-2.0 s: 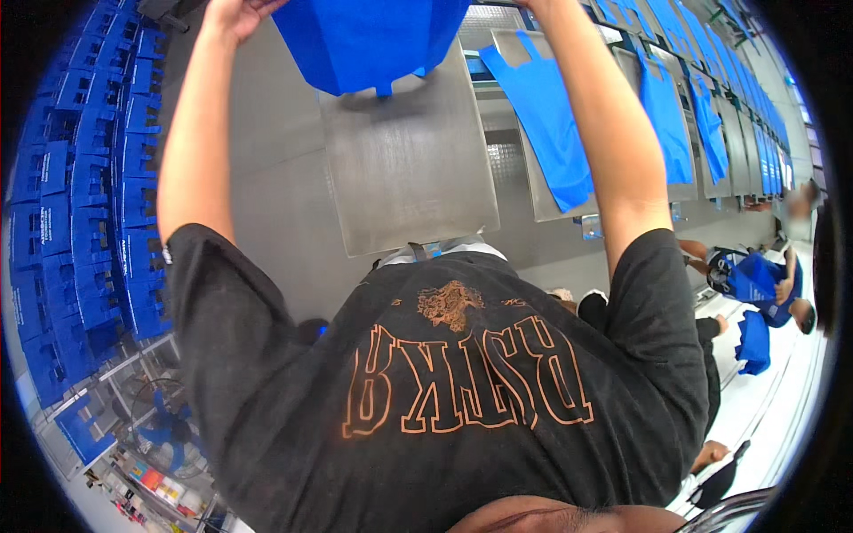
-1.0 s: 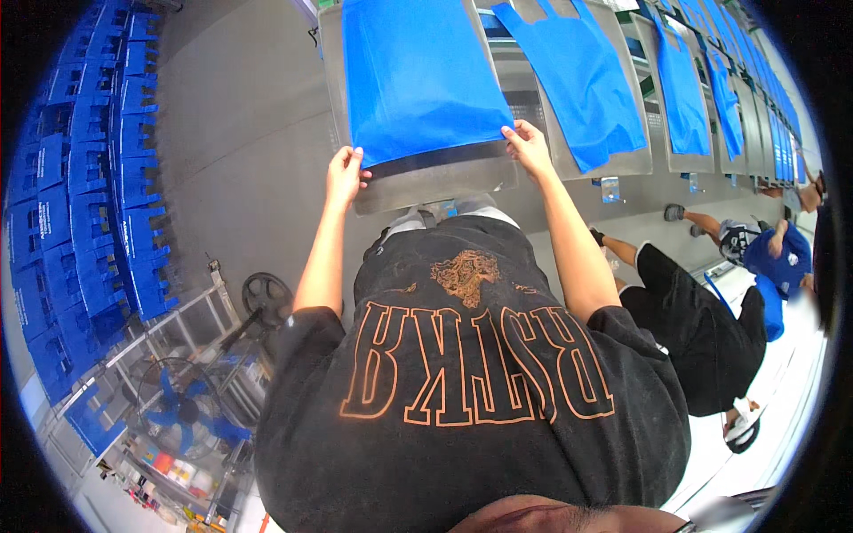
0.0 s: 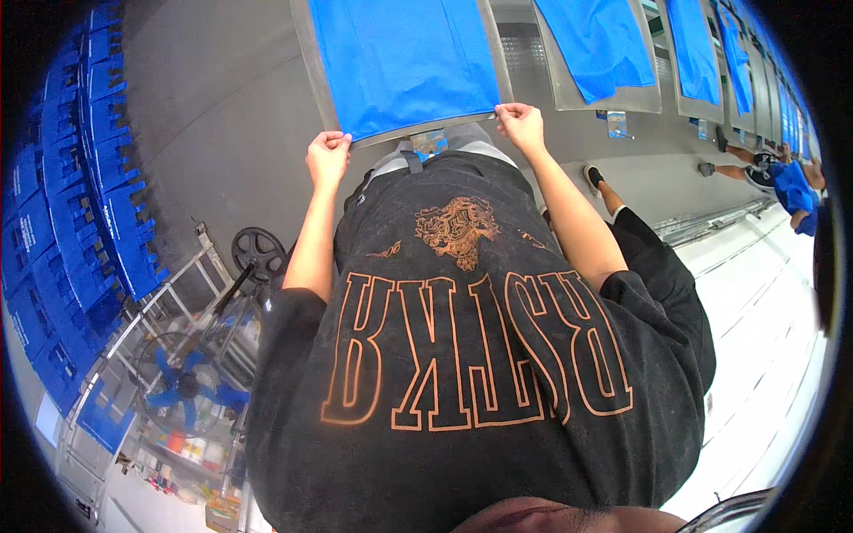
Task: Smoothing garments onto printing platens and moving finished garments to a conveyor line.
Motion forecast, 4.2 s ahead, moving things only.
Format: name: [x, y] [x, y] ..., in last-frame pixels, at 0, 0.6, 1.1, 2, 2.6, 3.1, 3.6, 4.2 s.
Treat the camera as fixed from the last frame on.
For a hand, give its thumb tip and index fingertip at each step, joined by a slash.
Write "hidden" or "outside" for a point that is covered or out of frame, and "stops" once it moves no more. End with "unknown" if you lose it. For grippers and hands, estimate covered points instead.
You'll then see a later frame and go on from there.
blue fabric tote bag: [404, 60] [405, 65] [407, 70] [406, 53] [408, 78] [357, 83] [278, 93] [278, 93]
blue fabric tote bag: [596, 43] [596, 43] [596, 43] [596, 43] [596, 43] [596, 43] [467, 27] [484, 31]
left hand: [349, 135]/[343, 137] [350, 142]/[344, 145] [351, 148]/[344, 150] [407, 140]/[397, 110] [406, 126]/[385, 88] [303, 54]/[271, 36] [430, 139]/[414, 135] [414, 129]/[412, 130]
right hand: [495, 107]/[495, 110] [498, 111]/[502, 118] [500, 117]/[503, 122] [442, 135]/[447, 98] [440, 125]/[458, 83] [562, 142]/[580, 128] [544, 100]/[551, 96] [533, 85]/[539, 86]

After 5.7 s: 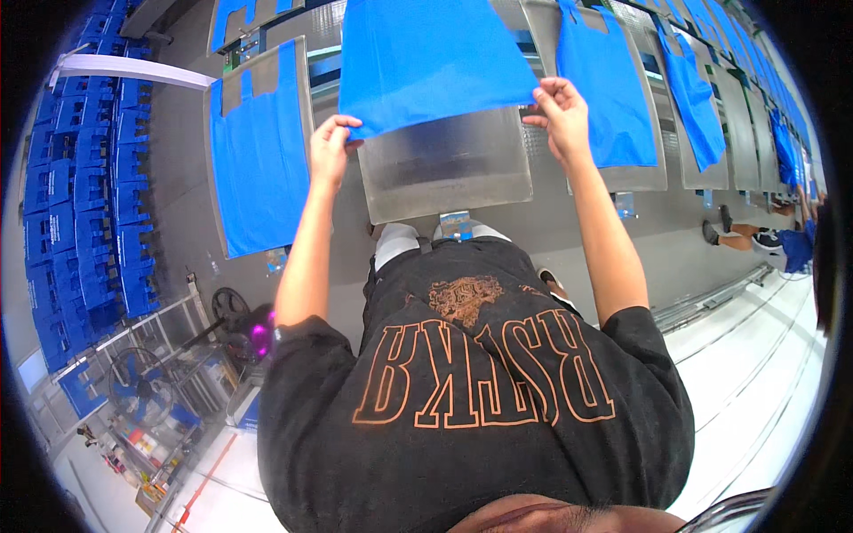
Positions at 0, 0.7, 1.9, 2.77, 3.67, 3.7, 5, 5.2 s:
blue fabric tote bag: [429, 64] [439, 135] [430, 139] [437, 103] [407, 115] stops
blue fabric tote bag: [609, 93] [609, 93] [609, 93] [609, 93] [540, 96] [541, 94] [543, 48] [533, 79]
left hand: [346, 128]/[358, 122] [379, 197]/[376, 195] [370, 205]/[363, 206] [430, 201]/[429, 172] [431, 182]/[423, 186] [429, 178]/[424, 182] [421, 82]/[421, 88] [436, 132]/[434, 139]
right hand: [535, 91]/[539, 84] [518, 176]/[526, 167] [512, 185]/[521, 176] [501, 195]/[510, 190] [550, 164]/[555, 167] [550, 162]/[555, 166] [597, 72]/[607, 60] [578, 116]/[586, 103]

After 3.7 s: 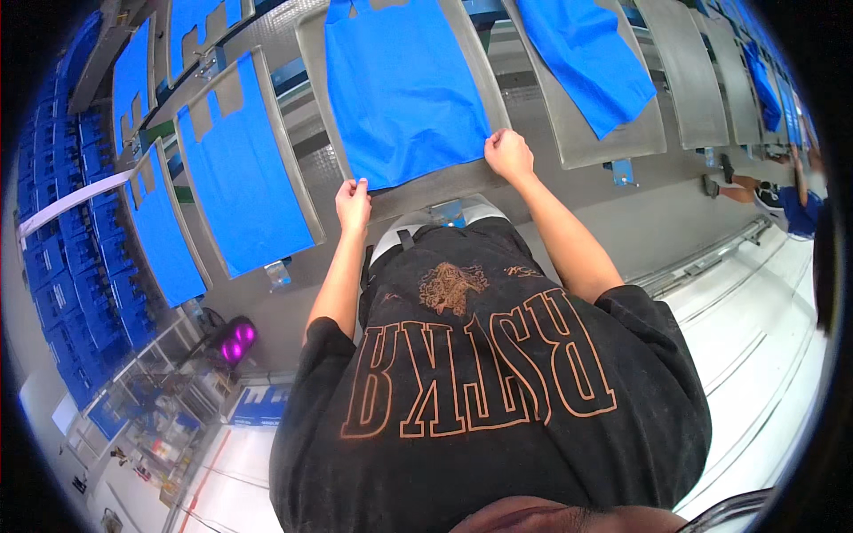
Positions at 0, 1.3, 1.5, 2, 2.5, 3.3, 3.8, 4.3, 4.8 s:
blue fabric tote bag: [404, 93] [381, 47] [393, 84] [408, 120] [410, 129] [413, 137] [405, 131] [371, 117] [260, 177]
blue fabric tote bag: [589, 59] [589, 59] [589, 59] [589, 59] [589, 59] [589, 59] [589, 59] [589, 59] [566, 64]
left hand: [365, 179]/[363, 183] [313, 102]/[315, 107] [353, 138]/[354, 145] [375, 174]/[372, 179] [374, 191]/[371, 192] [379, 194]/[375, 197] [393, 186]/[383, 167] [375, 201]/[359, 178] [483, 156]/[475, 161]
right hand: [490, 139]/[498, 142] [507, 34]/[520, 16] [505, 86]/[515, 69] [503, 135]/[510, 121] [509, 150]/[517, 141] [515, 154]/[525, 144] [491, 165]/[492, 142] [513, 151]/[527, 121] [568, 97]/[575, 91]

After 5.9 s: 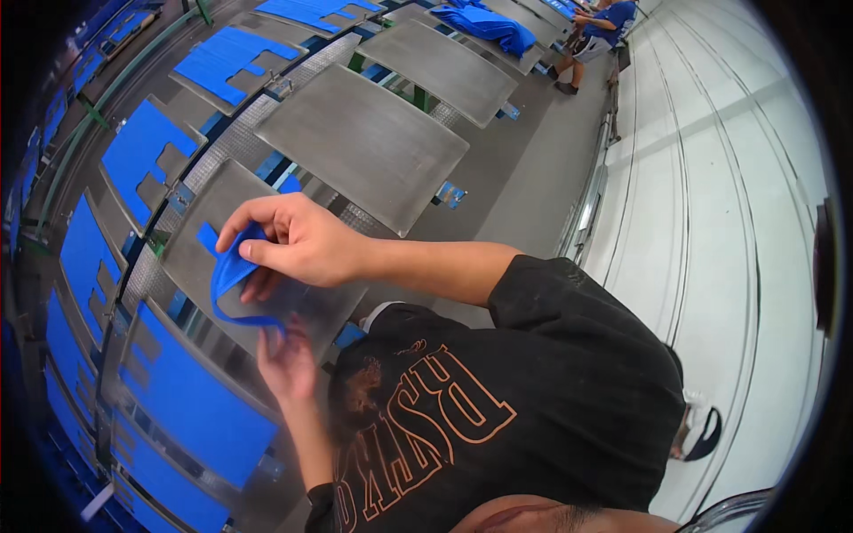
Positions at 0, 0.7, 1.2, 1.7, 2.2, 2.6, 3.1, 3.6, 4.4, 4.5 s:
blue fabric tote bag: [237, 266] [99, 394] [73, 431] [141, 482] [164, 473] [168, 484] [170, 488] [174, 487] [155, 486] [151, 477]
left hand: [261, 335]/[281, 323] [54, 378]/[56, 378] [79, 457]/[71, 445] [201, 443]/[189, 437] [229, 445]/[230, 445] [231, 453]/[231, 454] [236, 459]/[238, 461] [234, 458]/[235, 457] [237, 433]/[216, 422] [238, 435]/[216, 423]
right hand: [240, 251]/[223, 247] [53, 303]/[50, 294] [69, 364]/[65, 357] [223, 376]/[217, 352] [268, 381]/[274, 376] [267, 387]/[279, 387] [269, 392]/[283, 392] [271, 388]/[284, 386] [275, 419]/[250, 395] [280, 417]/[254, 394]

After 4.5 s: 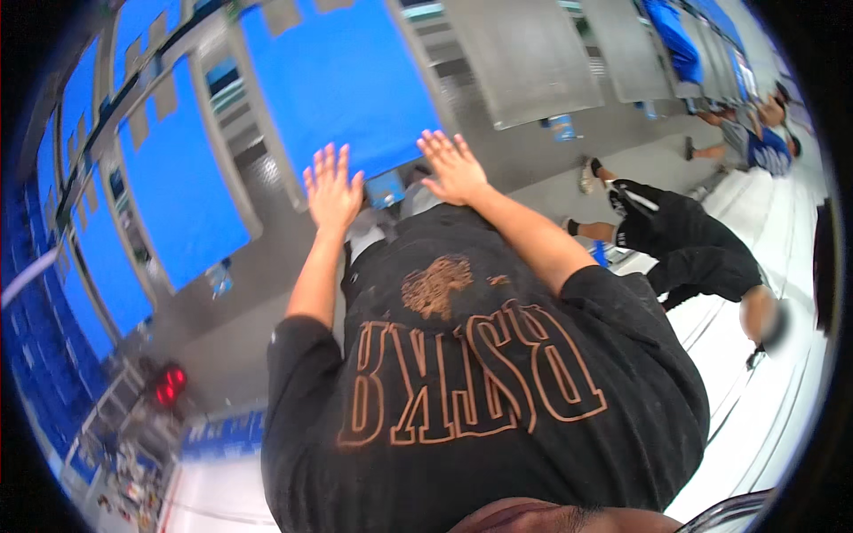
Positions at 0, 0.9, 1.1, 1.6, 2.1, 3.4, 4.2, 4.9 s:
blue fabric tote bag: [340, 91] [185, 157] stops
blue fabric tote bag: hidden hidden hidden hidden hidden [653, 52] outside outside
left hand: [360, 172]/[344, 146] [501, 129]/[501, 119] [506, 142]/[507, 136] [548, 118]/[546, 115] [624, 85]/[621, 80] [577, 52]/[579, 47] unknown
right hand: [430, 176]/[427, 136] [576, 114]/[574, 114] [582, 154]/[580, 154] [563, 219]/[558, 221] [561, 239]/[556, 240] [680, 60]/[679, 53] unknown

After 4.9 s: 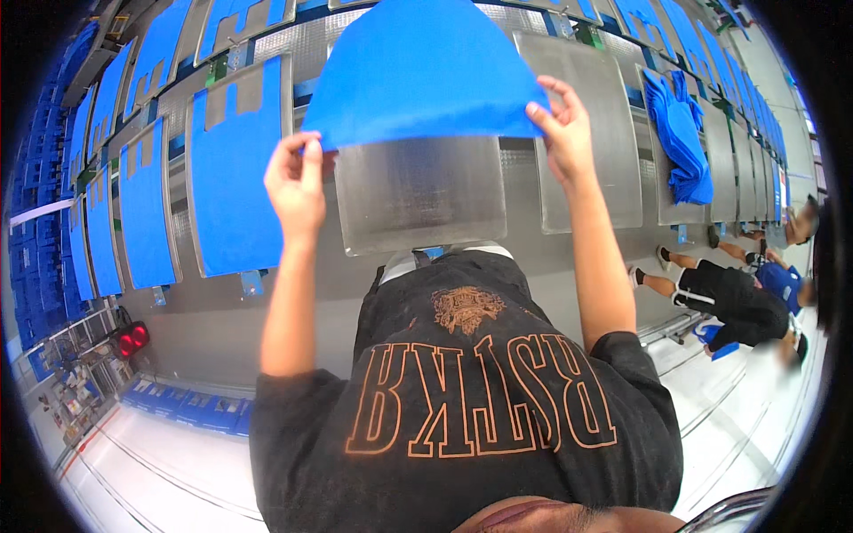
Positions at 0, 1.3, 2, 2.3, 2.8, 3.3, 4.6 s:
blue fabric tote bag: [420, 80] [419, 163] [410, 167] [412, 163] [407, 153] [389, 125] [236, 154]
left hand: [314, 142]/[316, 137] [368, 220]/[364, 222] [357, 229]/[353, 234] [357, 226]/[354, 231] [396, 208]/[390, 190] [453, 199]/[447, 169] [626, 180]/[617, 179]
right hand: [528, 109]/[538, 81] [493, 200]/[497, 205] [487, 212]/[494, 217] [485, 209]/[493, 215] [466, 219]/[475, 193] [514, 248]/[512, 219] [667, 178]/[664, 181]

